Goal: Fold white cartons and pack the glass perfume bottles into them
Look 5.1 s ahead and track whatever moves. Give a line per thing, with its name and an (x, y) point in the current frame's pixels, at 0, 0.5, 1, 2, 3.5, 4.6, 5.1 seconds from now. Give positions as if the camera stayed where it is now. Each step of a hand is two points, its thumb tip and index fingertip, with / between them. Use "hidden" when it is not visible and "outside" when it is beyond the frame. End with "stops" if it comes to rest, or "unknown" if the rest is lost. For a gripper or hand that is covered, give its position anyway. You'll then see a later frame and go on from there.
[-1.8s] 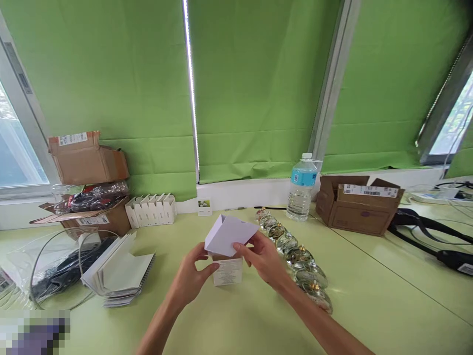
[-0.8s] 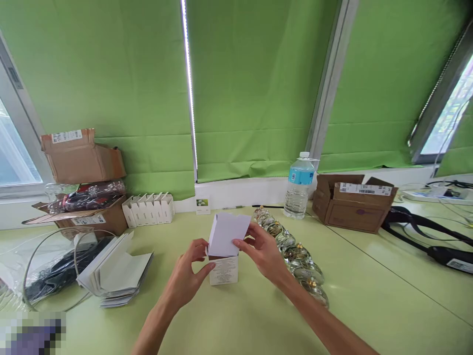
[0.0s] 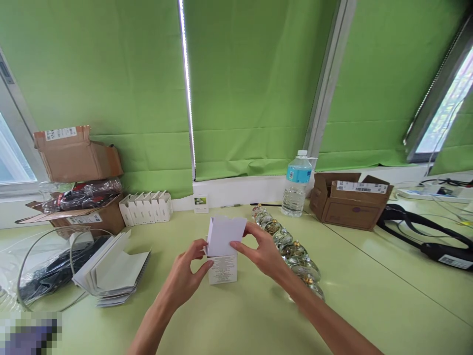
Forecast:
white perfume carton with red picture: (222, 268) (223, 268) (222, 264) (201, 244) stops
white folded cardboard insert: (225, 237) (223, 243) (219, 243) (204, 237) (204, 237) hidden hidden
glass perfume bottle with pink label: (311, 289) (311, 289) (311, 289) (309, 291) (243, 286) (222, 264) (221, 264)
left hand: (212, 261)/(211, 248) (212, 261)/(211, 246) (211, 260)/(205, 239) (204, 250)/(192, 227) (240, 291)/(240, 278) (223, 271)/(224, 256) (221, 273)/(225, 256)
right hand: (234, 243)/(233, 231) (235, 243)/(232, 238) (229, 253)/(223, 249) (321, 294)/(312, 274) (301, 305)/(296, 317) (225, 246)/(223, 245) (224, 250)/(221, 249)

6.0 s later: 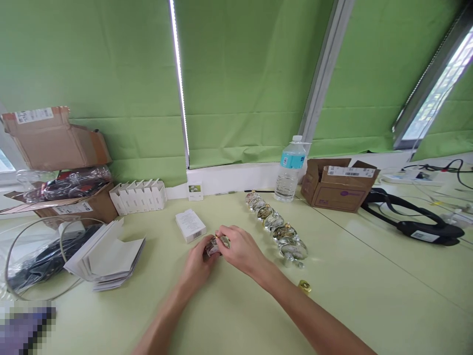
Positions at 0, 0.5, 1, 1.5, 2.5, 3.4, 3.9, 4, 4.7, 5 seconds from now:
white perfume carton with red picture: (190, 225) (190, 225) (190, 225) (190, 225) (190, 225) (190, 225) (195, 225) (196, 225) (218, 234) (223, 237)
glass perfume bottle with pink label: (213, 247) (214, 248) (216, 246) (217, 245) (213, 248) (218, 246) (225, 240) (227, 235) (236, 210) (234, 214)
gold perfume cap: (305, 287) (305, 287) (305, 288) (265, 264) (219, 236) (218, 235) (224, 229) (227, 224) (247, 203) (244, 208)
right hand: (220, 239)/(218, 241) (220, 235)/(216, 235) (299, 282)/(294, 266) (268, 267)/(263, 256) (218, 240)/(213, 235) (223, 246)/(219, 241) (226, 240)/(226, 235) (228, 236)/(229, 230) (245, 215)/(245, 206) (242, 220)/(240, 210)

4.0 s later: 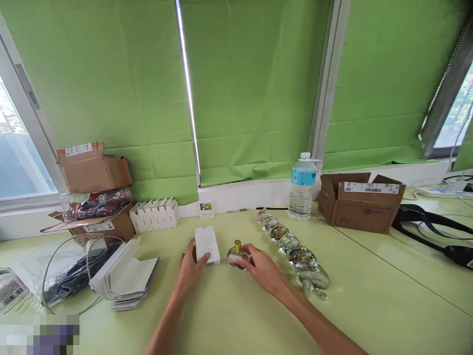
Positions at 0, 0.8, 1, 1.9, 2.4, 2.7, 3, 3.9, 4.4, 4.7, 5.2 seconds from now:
white perfume carton with red picture: (207, 246) (227, 256) (232, 260) (233, 265) (238, 266) (233, 264) (233, 265) (221, 268) (220, 270) stops
glass perfume bottle with pink label: (238, 257) (245, 232) (243, 236) (242, 251) (248, 254) hidden hidden hidden hidden hidden hidden
gold perfume cap: (237, 246) (255, 225) (252, 231) (242, 241) (250, 247) hidden hidden hidden hidden hidden hidden
left hand: (209, 254)/(199, 239) (221, 263)/(216, 232) (225, 267)/(222, 234) (230, 261)/(236, 245) (234, 266)/(241, 248) (231, 264)/(236, 246) (231, 264)/(237, 246) (226, 262)/(226, 247) (211, 249)/(221, 243) (213, 255)/(218, 241) (209, 248)/(215, 240)
right hand: (238, 258)/(240, 252) (254, 237)/(254, 228) (251, 242)/(249, 231) (247, 258)/(244, 252) (244, 250)/(243, 259) (241, 252)/(239, 253) (240, 255)/(233, 255) (239, 261)/(230, 244) (235, 264)/(225, 248) (235, 264)/(225, 250) (233, 272)/(222, 260)

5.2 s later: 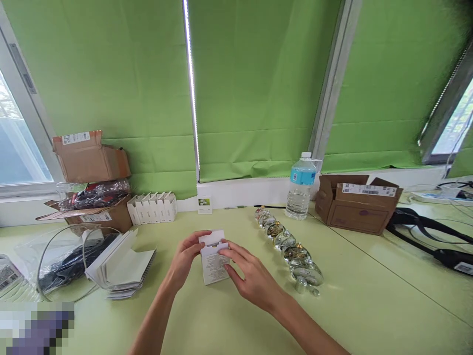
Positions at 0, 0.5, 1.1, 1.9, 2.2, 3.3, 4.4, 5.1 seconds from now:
left hand: (207, 242)/(213, 234) (212, 244)/(216, 233) (218, 251)/(223, 246) (220, 251)/(226, 247) (220, 251)/(226, 247) (206, 256)/(213, 249) (209, 261)/(216, 250) (216, 260)/(211, 251)
right hand: (229, 266)/(219, 253) (228, 267)/(220, 247) (234, 253)/(228, 243) (234, 255)/(222, 241) (233, 256)/(222, 242) (233, 256)/(223, 245) (230, 254)/(227, 258) (225, 271)/(222, 264)

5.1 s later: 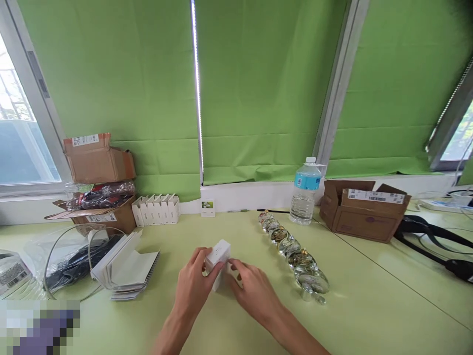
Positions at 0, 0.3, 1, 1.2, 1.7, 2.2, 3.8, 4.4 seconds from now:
white perfume carton with red picture: (219, 263) (220, 263) (220, 262) (219, 255) (225, 217) (222, 207) stops
white open perfume carton: (174, 209) (174, 209) (174, 209) (174, 209) (174, 209) (174, 209) (210, 244) (222, 266)
left hand: (220, 263)/(216, 255) (217, 256)/(216, 251) (216, 267)/(218, 257) (213, 260)/(213, 254) (214, 261)/(215, 268) (212, 259)/(215, 268) (210, 258)/(211, 251) (210, 285)/(206, 252)
right hand: (230, 275)/(226, 268) (220, 287)/(222, 266) (227, 271)/(225, 255) (228, 259)/(227, 250) (227, 218)/(230, 214) (224, 209)/(227, 207) (202, 267)/(195, 255) (236, 287)/(244, 300)

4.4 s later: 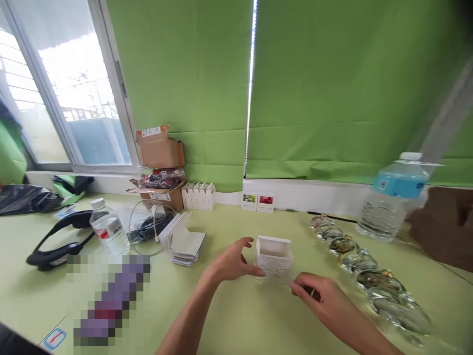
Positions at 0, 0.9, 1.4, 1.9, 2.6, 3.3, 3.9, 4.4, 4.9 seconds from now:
white open perfume carton: (273, 260) (273, 250) (273, 250) (273, 250) (273, 250) (273, 250) (273, 250) (276, 271) (295, 292)
white folded cardboard insert: hidden (179, 220) (178, 220) (190, 232) (265, 276) (274, 281) (304, 279) (318, 255) (314, 254)
left hand: (264, 275)/(256, 243) (181, 231)/(186, 223) (178, 232)/(183, 227) (180, 222)/(181, 216) (241, 265)/(244, 244) (268, 277)/(261, 249) (267, 266)/(267, 249) (277, 258)/(274, 243) (291, 277)/(290, 261)

